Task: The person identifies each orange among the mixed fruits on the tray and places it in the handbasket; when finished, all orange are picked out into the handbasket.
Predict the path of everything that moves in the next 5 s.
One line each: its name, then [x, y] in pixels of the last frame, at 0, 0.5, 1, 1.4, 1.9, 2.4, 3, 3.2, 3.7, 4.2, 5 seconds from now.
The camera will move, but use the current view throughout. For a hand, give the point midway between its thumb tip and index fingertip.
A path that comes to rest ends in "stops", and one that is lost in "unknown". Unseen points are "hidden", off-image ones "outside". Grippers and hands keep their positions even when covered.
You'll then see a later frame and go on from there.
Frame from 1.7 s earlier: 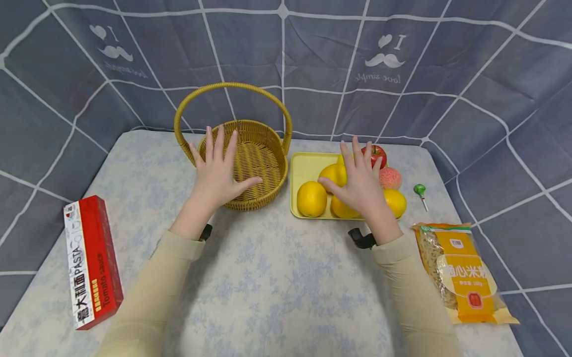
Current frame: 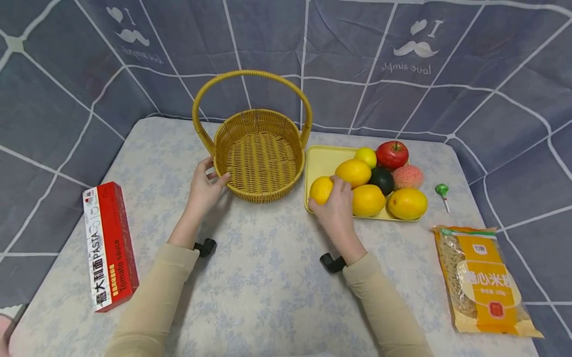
yellow-orange oval fruit: [324, 191] [292, 151] [248, 157] [242, 159] [245, 157] [254, 156] stops
right hand: [319, 188] [288, 150] [242, 157] [237, 161] [236, 156] [252, 152] [340, 185] [362, 190] [365, 196] [361, 201] [362, 201]

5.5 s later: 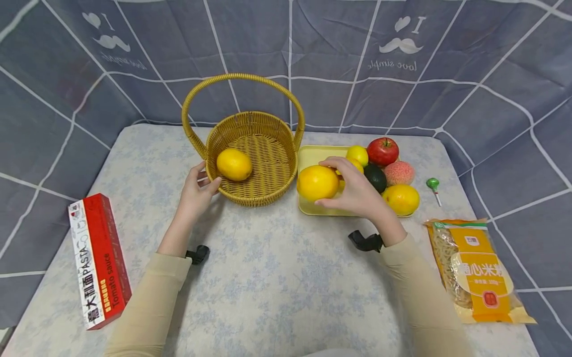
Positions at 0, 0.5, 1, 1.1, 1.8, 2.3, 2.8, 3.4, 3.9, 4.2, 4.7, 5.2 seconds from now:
yellow-orange oval fruit: [318, 183] [262, 175] [247, 182] [246, 183] [237, 180] stops
right hand: [316, 184] [259, 173] [244, 179] [242, 179] [234, 177] [236, 177] [266, 171] [333, 166] [345, 165] [342, 169] stops

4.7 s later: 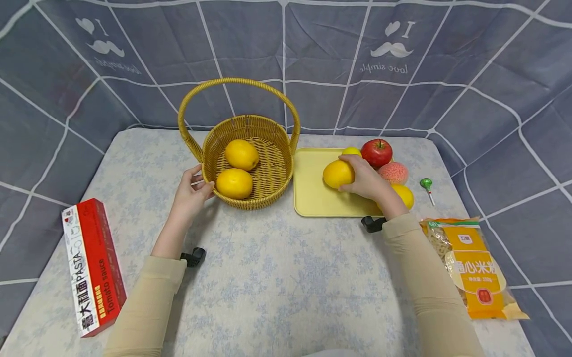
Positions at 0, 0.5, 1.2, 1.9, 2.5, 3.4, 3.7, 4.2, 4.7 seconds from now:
yellow-orange oval fruit: [339, 175] [339, 175] [319, 165] [268, 161] [262, 163] stops
right hand: [337, 172] [338, 174] [318, 165] [265, 159] [260, 162] [259, 161] [261, 161] [297, 164] [361, 171]

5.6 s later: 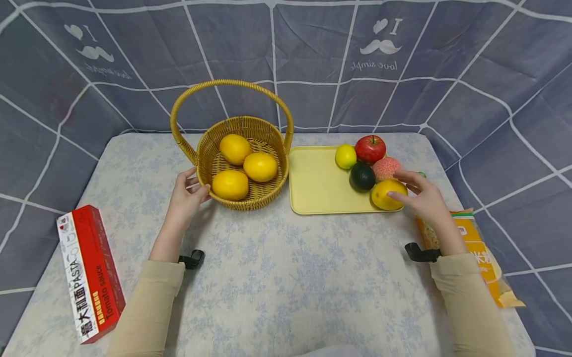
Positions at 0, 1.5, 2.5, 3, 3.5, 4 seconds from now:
yellow-orange oval fruit: [389, 194] [386, 192] [279, 169] [261, 175] stops
right hand: [390, 181] [383, 191] [278, 162] [255, 171] [255, 173] [254, 175]

